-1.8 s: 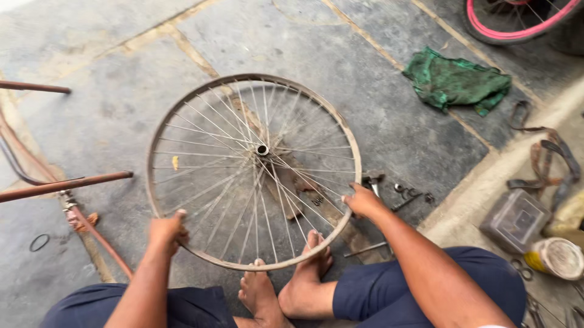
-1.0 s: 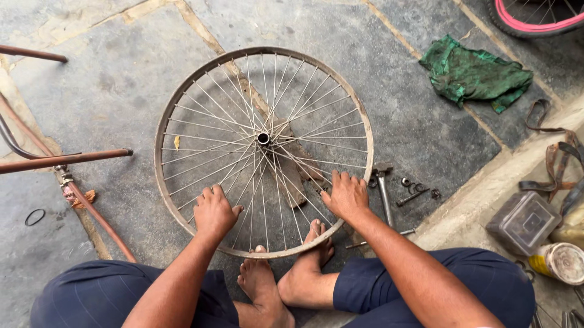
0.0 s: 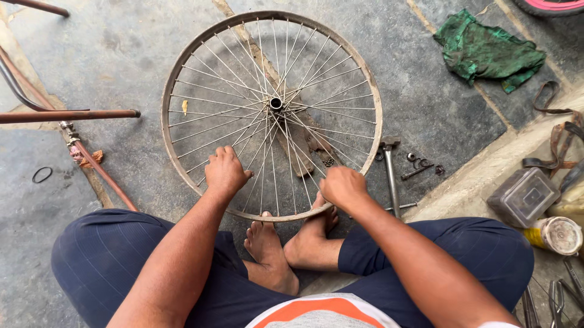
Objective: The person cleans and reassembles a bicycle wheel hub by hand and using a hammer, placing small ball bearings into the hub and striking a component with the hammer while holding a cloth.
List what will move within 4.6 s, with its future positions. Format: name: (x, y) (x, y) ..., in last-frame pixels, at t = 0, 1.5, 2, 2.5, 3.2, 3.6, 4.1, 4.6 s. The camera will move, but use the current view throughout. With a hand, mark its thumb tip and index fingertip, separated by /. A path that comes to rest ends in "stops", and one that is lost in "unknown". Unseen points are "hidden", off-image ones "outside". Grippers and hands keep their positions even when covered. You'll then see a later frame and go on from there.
clear plastic parts box with hinged lid: (524, 197) (524, 197) (524, 197) (524, 197) (521, 204) (483, 225) (500, 224) (490, 228)
right hand: (324, 186)/(333, 183) (572, 295)/outside outside outside (539, 203)/(573, 191) (518, 207)/(542, 222) (501, 263)/(522, 244) (500, 257)/(508, 248)

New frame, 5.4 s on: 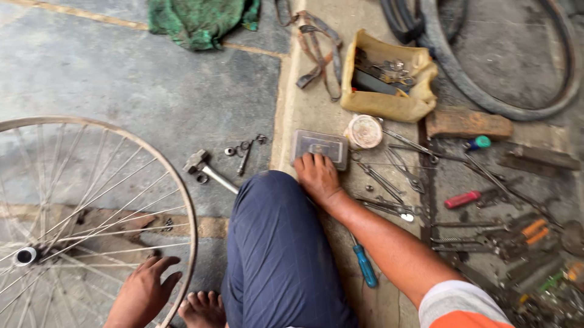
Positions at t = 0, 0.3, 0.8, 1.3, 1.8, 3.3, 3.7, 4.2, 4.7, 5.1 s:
clear plastic parts box with hinged lid: (320, 149) (306, 144) (307, 151) stops
left hand: (180, 276)/(178, 261) (180, 278)/(177, 264) (178, 277)/(175, 265) (182, 279)/(179, 264) (188, 276)/(185, 262) (175, 282)/(174, 269) stops
right hand: (300, 164)/(302, 164) (307, 151)/(306, 148) (344, 117)/(347, 101) (362, 149)/(362, 119) (325, 173)/(326, 161) (333, 161)/(333, 156) (334, 152)/(336, 150) (331, 164)/(332, 154) (338, 154)/(339, 150) (329, 157)/(334, 153)

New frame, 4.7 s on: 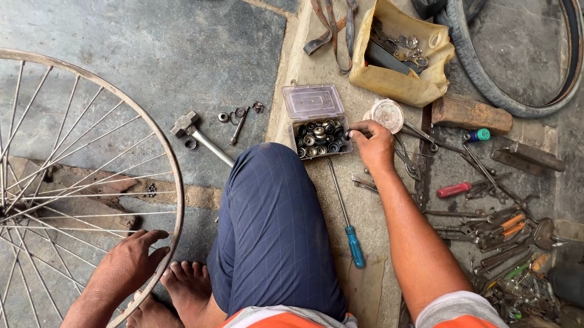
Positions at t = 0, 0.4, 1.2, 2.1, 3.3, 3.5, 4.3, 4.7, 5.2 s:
stack of dark metal bearing cups: hidden hidden hidden hidden (345, 136) (342, 137) (185, 241) (167, 261) (177, 260)
left hand: (166, 250)/(163, 237) (166, 252)/(163, 238) (166, 252)/(162, 237) (165, 251)/(162, 237) (165, 247)/(162, 235) (182, 227)/(180, 218) (181, 222)/(193, 230) (162, 244)/(174, 252) (176, 244)/(186, 253)
right hand: (350, 133)/(352, 129) (342, 136)/(347, 132) (335, 138)/(340, 135) (338, 140)/(342, 136) (345, 144)/(346, 136) (347, 146)/(348, 138) (315, 155)/(311, 146) (346, 148)/(343, 143) (338, 143)/(342, 142)

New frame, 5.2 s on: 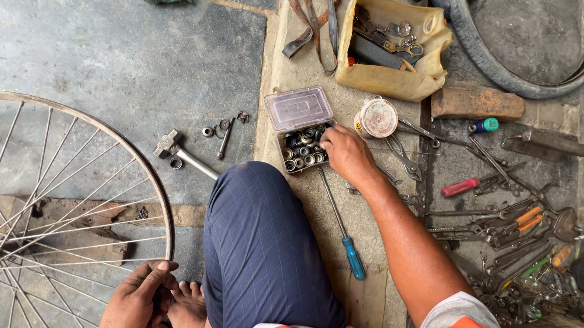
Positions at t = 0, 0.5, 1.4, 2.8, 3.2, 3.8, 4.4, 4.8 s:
stack of dark metal bearing cups: (167, 279) hidden hidden (227, 250) (217, 256) (216, 252) (217, 255) (213, 258)
left hand: (164, 263)/(176, 269) (169, 264)/(178, 270) (178, 263)/(183, 270) (217, 236)/(238, 246) (209, 242)/(228, 248) (204, 240)/(226, 249) (202, 240)/(227, 246) (197, 243)/(225, 251)
right hand: (322, 145)/(326, 144) (301, 159)/(310, 152) (298, 168)/(302, 158) (317, 170)/(310, 161) (308, 165)/(296, 164) (310, 153)/(311, 148) (315, 201)/(316, 195) (303, 154)/(300, 140)

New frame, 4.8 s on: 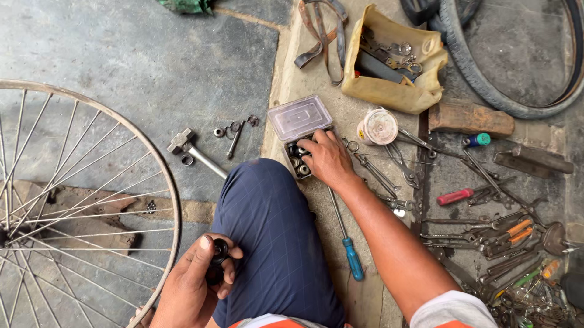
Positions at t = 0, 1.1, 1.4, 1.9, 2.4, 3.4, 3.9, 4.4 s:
left hand: (203, 238)/(229, 247) (219, 246)/(227, 245) stops
right hand: (306, 158)/(304, 145) (302, 165)/(304, 156) (318, 153)/(316, 142) (303, 162)/(303, 145) (310, 166)/(306, 147) (313, 149)/(309, 143) (316, 162)/(314, 148) (333, 149)/(328, 144)

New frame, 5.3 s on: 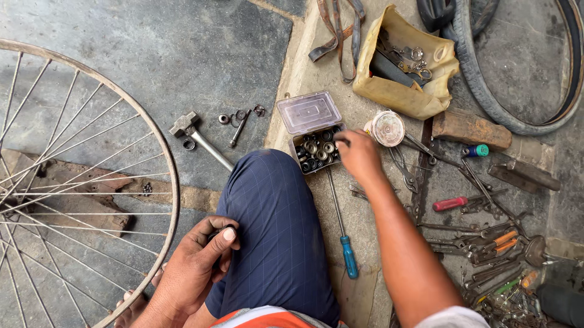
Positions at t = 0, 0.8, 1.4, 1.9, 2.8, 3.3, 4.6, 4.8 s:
stack of dark metal bearing cups: (229, 232) (226, 233) (235, 248) (255, 244) (186, 247) hidden hidden hidden
dark metal bearing cup: (339, 139) (306, 171) (252, 246) (272, 242) hidden hidden hidden hidden
left hand: (231, 231)/(236, 228) (241, 244)/(238, 223) (250, 253)/(251, 234) (254, 264)/(256, 234) (194, 243)/(203, 237) (201, 241)/(212, 236) (204, 242)/(216, 239) (204, 241)/(216, 240)
right hand: (336, 144)/(337, 139) (312, 182)/(311, 174) (258, 258)/(258, 213) (284, 214)/(264, 222) (348, 133)/(346, 129) (348, 136)/(348, 130) (351, 149)/(343, 143) (349, 135)/(348, 127)

